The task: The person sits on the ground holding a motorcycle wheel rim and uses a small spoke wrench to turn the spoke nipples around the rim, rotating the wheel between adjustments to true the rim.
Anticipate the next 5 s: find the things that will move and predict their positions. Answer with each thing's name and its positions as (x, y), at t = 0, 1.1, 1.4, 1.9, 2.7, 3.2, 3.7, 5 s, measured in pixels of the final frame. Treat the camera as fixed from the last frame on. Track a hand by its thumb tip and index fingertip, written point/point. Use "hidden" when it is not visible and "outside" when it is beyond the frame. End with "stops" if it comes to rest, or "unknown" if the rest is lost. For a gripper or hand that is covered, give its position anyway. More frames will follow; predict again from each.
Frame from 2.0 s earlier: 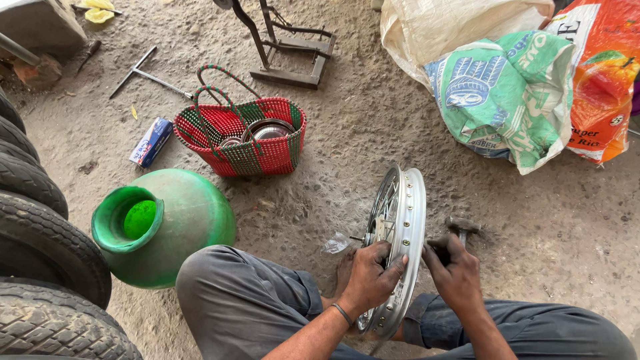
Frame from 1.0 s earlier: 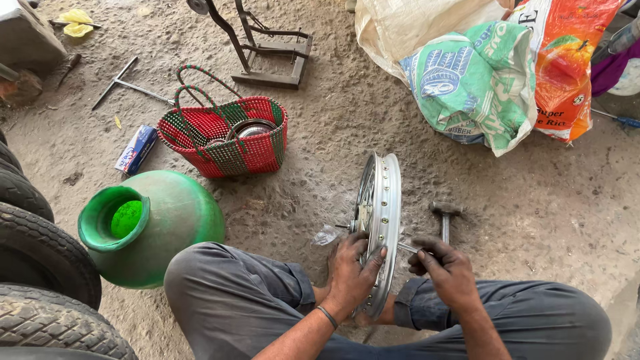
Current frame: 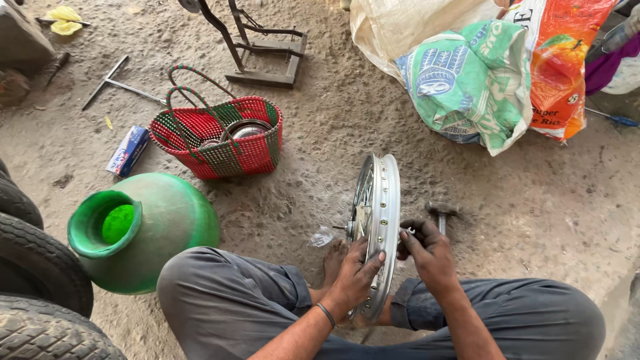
silver spoked motorcycle wheel: (376, 236) (377, 232) (378, 231) (381, 223) stops
small metal spoke wrench: (408, 232) (410, 251) (403, 243) (413, 232) (411, 238) (408, 245) (399, 272) (412, 236)
left hand: (384, 254)/(387, 248) (382, 242)/(379, 239) (376, 257)/(365, 237) (382, 250)/(372, 232) (385, 246)/(373, 229) (385, 247)/(376, 235) (386, 247)/(380, 247) (385, 248)/(378, 243)
right hand: (406, 236)/(403, 231) (405, 251)/(408, 248) (410, 240)/(406, 236) (425, 233)/(424, 228) (421, 241)/(416, 232) (406, 246)/(403, 233) (400, 268)/(395, 262) (406, 240)/(411, 228)

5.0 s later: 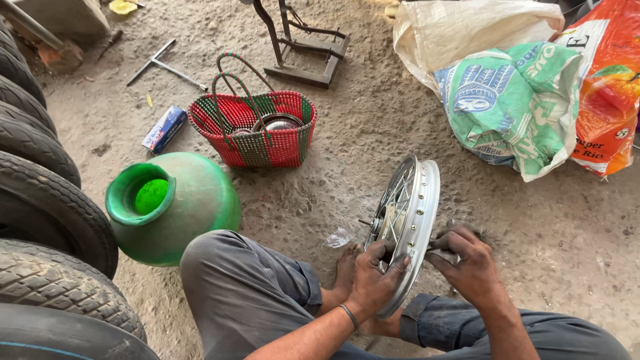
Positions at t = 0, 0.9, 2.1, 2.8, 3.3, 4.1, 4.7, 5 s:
small metal spoke wrench: (436, 251) (433, 256) hidden (432, 256) (433, 253) (434, 247) (428, 259) (421, 267)
right hand: (429, 254)/(436, 243) (425, 260)/(428, 252) (406, 272)/(408, 269) (421, 268)/(425, 253) (406, 264)/(404, 275) (427, 257)/(429, 241) (416, 266)/(428, 257) (414, 267)/(416, 268)

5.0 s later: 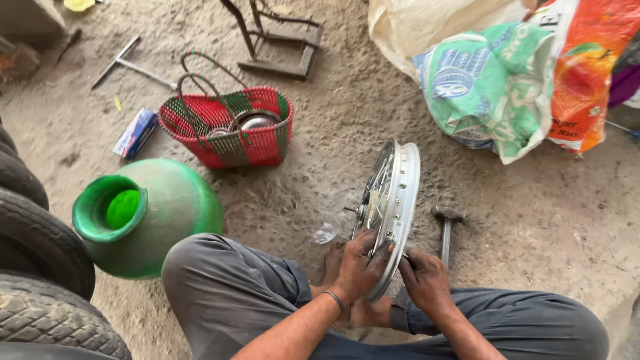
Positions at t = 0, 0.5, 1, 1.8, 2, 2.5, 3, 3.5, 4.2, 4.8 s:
silver spoked motorcycle wheel: (390, 220) (385, 230) (382, 240) (385, 241) (386, 243) (390, 242) (383, 242) stops
small metal spoke wrench: (405, 257) (416, 244) (411, 245) hidden hidden hidden hidden hidden hidden hidden
left hand: (391, 246)/(389, 245) (387, 250)/(387, 265) (384, 246)/(391, 242) (392, 244)/(382, 243) (397, 247)/(396, 240) (399, 246)/(387, 247) (394, 246)/(387, 246) (396, 245)/(388, 243) (396, 243)/(389, 240) (397, 243)/(394, 239)
right hand: (398, 257)/(400, 258) (419, 250)/(419, 250) (415, 248)/(415, 250) (402, 249)/(394, 249) (412, 224)/(404, 219) (412, 261)/(413, 261) (409, 269)/(408, 271) (413, 234)/(412, 236) (411, 249)/(407, 250) (413, 233)/(409, 234)

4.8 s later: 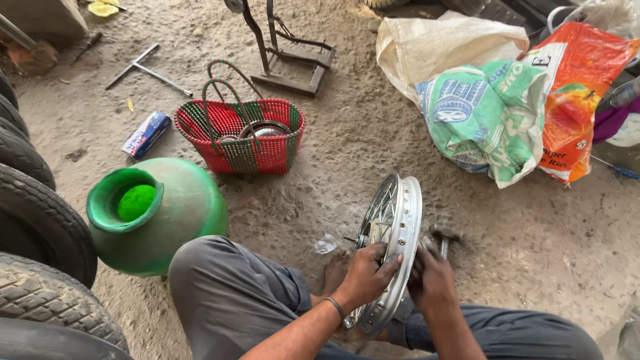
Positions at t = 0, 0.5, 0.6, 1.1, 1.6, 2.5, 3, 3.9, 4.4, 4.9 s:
left hand: (402, 255)/(398, 252) (405, 257)/(401, 254) (403, 256)/(399, 252) (406, 256)/(395, 256) (399, 257)/(386, 260) (404, 256)/(394, 256) (396, 258)/(392, 261) (393, 250)/(385, 255) (396, 260)/(389, 259) (402, 260)/(389, 265)
right hand: (415, 248)/(411, 249) (416, 242)/(413, 240) (415, 244)/(412, 244) (416, 247)/(411, 244) (408, 281)/(411, 285) (412, 242)/(405, 237) (409, 289)/(411, 297) (404, 287)/(397, 295) (411, 233)/(400, 235) (413, 299)/(407, 306)

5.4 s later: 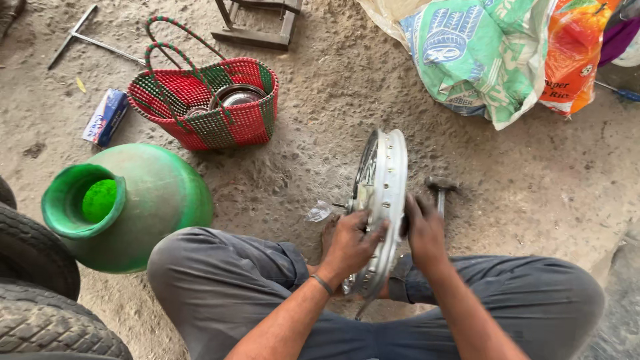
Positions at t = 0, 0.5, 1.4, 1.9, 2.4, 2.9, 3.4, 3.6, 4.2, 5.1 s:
small metal spoke wrench: hidden hidden hidden hidden (417, 217) (419, 207) (411, 205) (427, 209) (408, 222) hidden
left hand: (387, 223)/(381, 223) (384, 211)/(377, 211) (397, 220)/(386, 219) (395, 225)/(387, 226) (396, 227)/(387, 228) (390, 236)/(379, 219) (389, 243)/(379, 230) (382, 230)/(372, 218) (387, 227)/(386, 222) (385, 216)/(384, 215)
right hand: (402, 214)/(395, 208) (404, 227)/(405, 245) (417, 202)/(407, 212) (407, 195)/(402, 187) (406, 220)/(411, 218) (408, 211)/(408, 199) (398, 213)/(404, 198) (414, 210)/(423, 202) (410, 212)/(407, 220) (386, 250)/(388, 247)

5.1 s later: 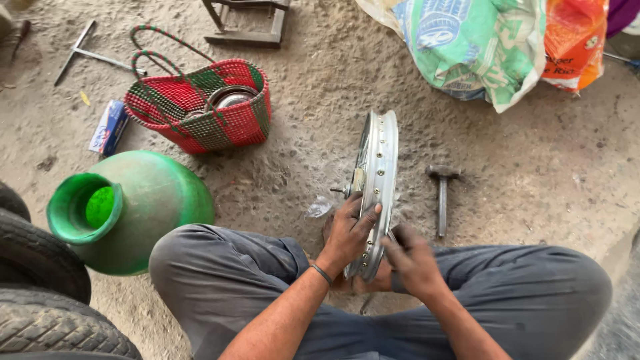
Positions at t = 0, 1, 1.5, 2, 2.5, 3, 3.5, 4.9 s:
small metal spoke wrench: hidden (403, 222) (408, 210) (413, 197) (407, 209) (408, 211) (409, 213) hidden
left hand: (378, 207)/(378, 206) (386, 214)/(379, 206) stops
right hand: (382, 240)/(386, 238) (405, 227)/(399, 219) (390, 221)/(386, 217) (403, 207)/(403, 193) (394, 219)/(391, 203) (388, 215)/(387, 214) (396, 217)/(397, 206) (388, 241)/(380, 226)

